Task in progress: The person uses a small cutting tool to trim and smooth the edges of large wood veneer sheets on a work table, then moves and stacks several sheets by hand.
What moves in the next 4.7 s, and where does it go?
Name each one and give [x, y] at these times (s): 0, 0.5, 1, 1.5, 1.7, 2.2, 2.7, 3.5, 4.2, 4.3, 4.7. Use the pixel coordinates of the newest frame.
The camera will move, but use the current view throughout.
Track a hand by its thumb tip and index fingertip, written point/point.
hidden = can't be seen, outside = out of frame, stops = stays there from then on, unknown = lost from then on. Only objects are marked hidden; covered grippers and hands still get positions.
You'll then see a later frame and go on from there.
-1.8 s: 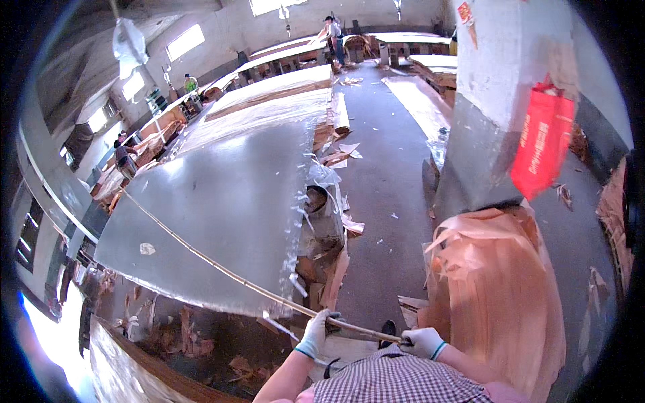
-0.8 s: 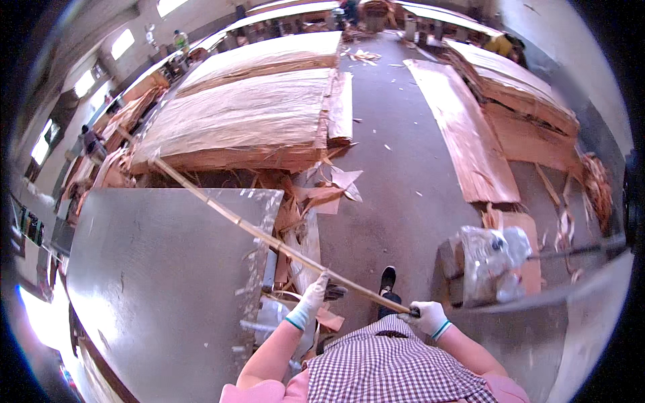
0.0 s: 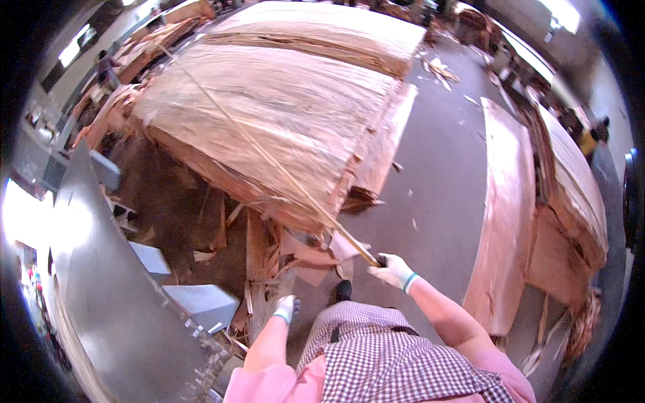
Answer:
long bamboo pole: [264, 153] [273, 119] [316, 124] [316, 128] [316, 127] [319, 128] [316, 126] [293, 95] [371, 79] [369, 74] [336, 68]
large torn wood veneer sheet: [267, 116] [267, 116] [267, 116] [267, 116] [267, 116] [313, 140] [310, 134] [292, 97] [318, 88] [315, 89] [311, 82]
small dark cutting tool: [381, 261] [383, 177] [401, 158] [400, 161] [400, 158] [400, 157] [401, 158] [393, 136] [387, 84] [387, 80] [384, 69]
left hand: [294, 295]/[297, 298] [324, 222]/[330, 223] [321, 206]/[331, 206] [327, 200]/[326, 208] [321, 218]/[315, 223] [319, 211]/[310, 220] [315, 205]/[308, 202] [342, 95]/[334, 95] [353, 61]/[334, 59] [344, 59]/[326, 60] [318, 45]/[318, 53]
right hand: [370, 271]/[372, 269] [380, 185]/[379, 186] [397, 164]/[400, 165] [395, 166]/[399, 167] [395, 164]/[398, 165] [396, 164]/[399, 164] [397, 164]/[400, 164] [389, 138]/[391, 139] [385, 84]/[388, 88] [385, 80]/[389, 83] [384, 62]/[380, 74]

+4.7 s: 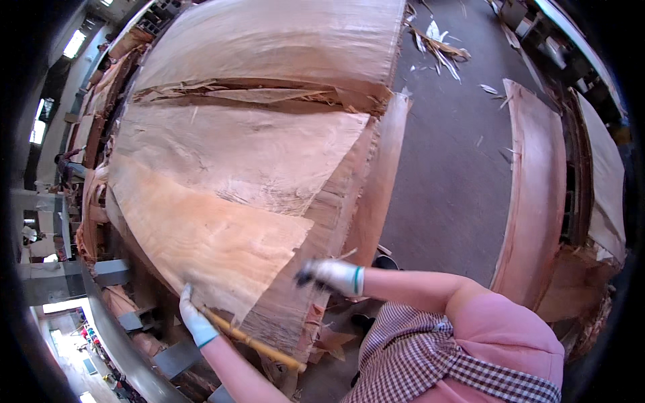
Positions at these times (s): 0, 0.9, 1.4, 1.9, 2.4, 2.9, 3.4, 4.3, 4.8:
long bamboo pole: [230, 330] outside outside outside outside outside outside outside outside
large torn wood veneer sheet: [237, 201] [218, 397] outside outside outside outside outside outside outside
small dark cutting tool: [307, 275] outside outside outside outside outside outside outside outside
left hand: [190, 286]/[199, 281] outside outside outside outside outside outside outside outside
right hand: [304, 261]/[303, 279] outside outside outside outside outside outside outside outside

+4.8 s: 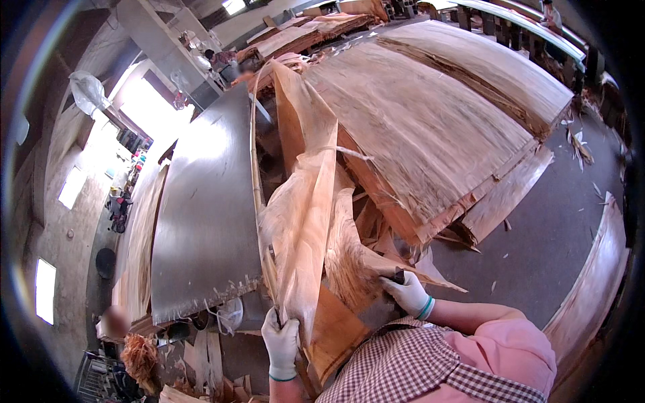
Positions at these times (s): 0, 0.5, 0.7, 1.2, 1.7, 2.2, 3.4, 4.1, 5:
long bamboo pole: [257, 191] [198, 188] [170, 189] [149, 190] [151, 196] [159, 232] [174, 261] [157, 261] [162, 236]
large torn wood veneer sheet: [312, 207] [281, 183] [264, 164] [227, 154] [223, 159] [232, 207] [251, 252] [235, 240] [240, 214]
small dark cutting tool: [398, 277] [367, 277] [318, 257] [161, 170] [141, 247] [153, 283] hidden [280, 323] [245, 270]
left hand: [292, 322]/[291, 310] [239, 319]/[233, 300] [205, 304]/[201, 285] [175, 257]/[174, 247] [186, 264]/[187, 260] [178, 281]/[180, 279] [201, 307]/[203, 303] [181, 339]/[187, 337] [190, 310]/[186, 303]
right hand: [381, 280]/[377, 284] [343, 272]/[340, 277] [291, 251]/[287, 249] [150, 180]/[145, 175] [137, 254]/[137, 250] [152, 285]/[151, 283] [275, 323]/[279, 326] [257, 304]/[279, 305] [231, 259]/[233, 254]

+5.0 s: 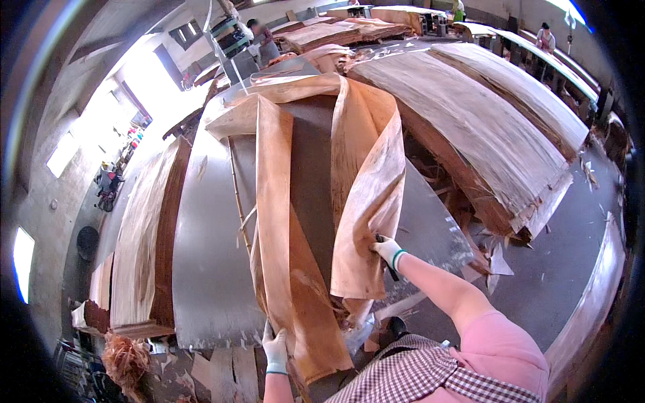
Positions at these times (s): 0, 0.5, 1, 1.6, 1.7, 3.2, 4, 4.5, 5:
long bamboo pole: [240, 207] [234, 190] [210, 217] [219, 104] stops
large torn wood veneer sheet: [343, 191] [303, 163] [286, 212] [310, 235] [315, 242] [249, 171] stops
small dark cutting tool: [388, 260] [331, 195] [367, 257] [406, 322] [410, 325] [505, 180] [414, 111] [367, 86] [318, 65]
left hand: [283, 331]/[270, 318] [252, 254]/[251, 247] [232, 310]/[225, 304] [238, 322]/[229, 308] [262, 324]/[254, 309] [480, 209]/[476, 212] [396, 115]/[392, 117] [349, 81]/[346, 83] [327, 69]/[325, 71]
right hand: [365, 246]/[364, 240] [317, 172]/[314, 171] [314, 247]/[301, 244] [396, 322]/[394, 323] [404, 326]/[402, 326] [506, 179]/[505, 181] [453, 151]/[458, 155] [366, 86]/[366, 89] [318, 68]/[317, 66]

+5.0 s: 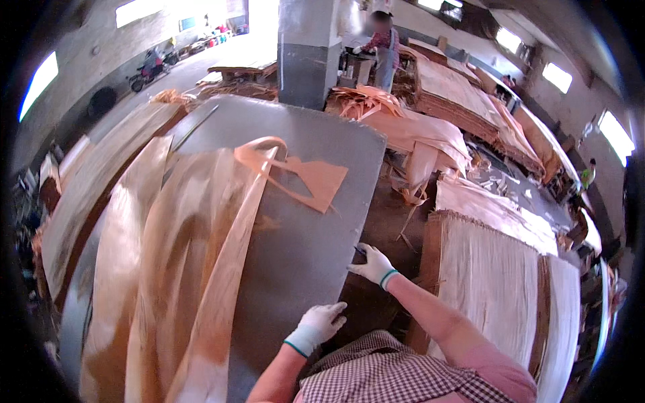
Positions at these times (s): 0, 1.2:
large torn wood veneer sheet: [176, 267] [162, 247]
small ragged veneer scrap: [307, 178] [346, 148]
left hand: [342, 319]/[341, 306] [240, 234]/[213, 214]
right hand: [346, 268]/[359, 244] [463, 178]/[457, 185]

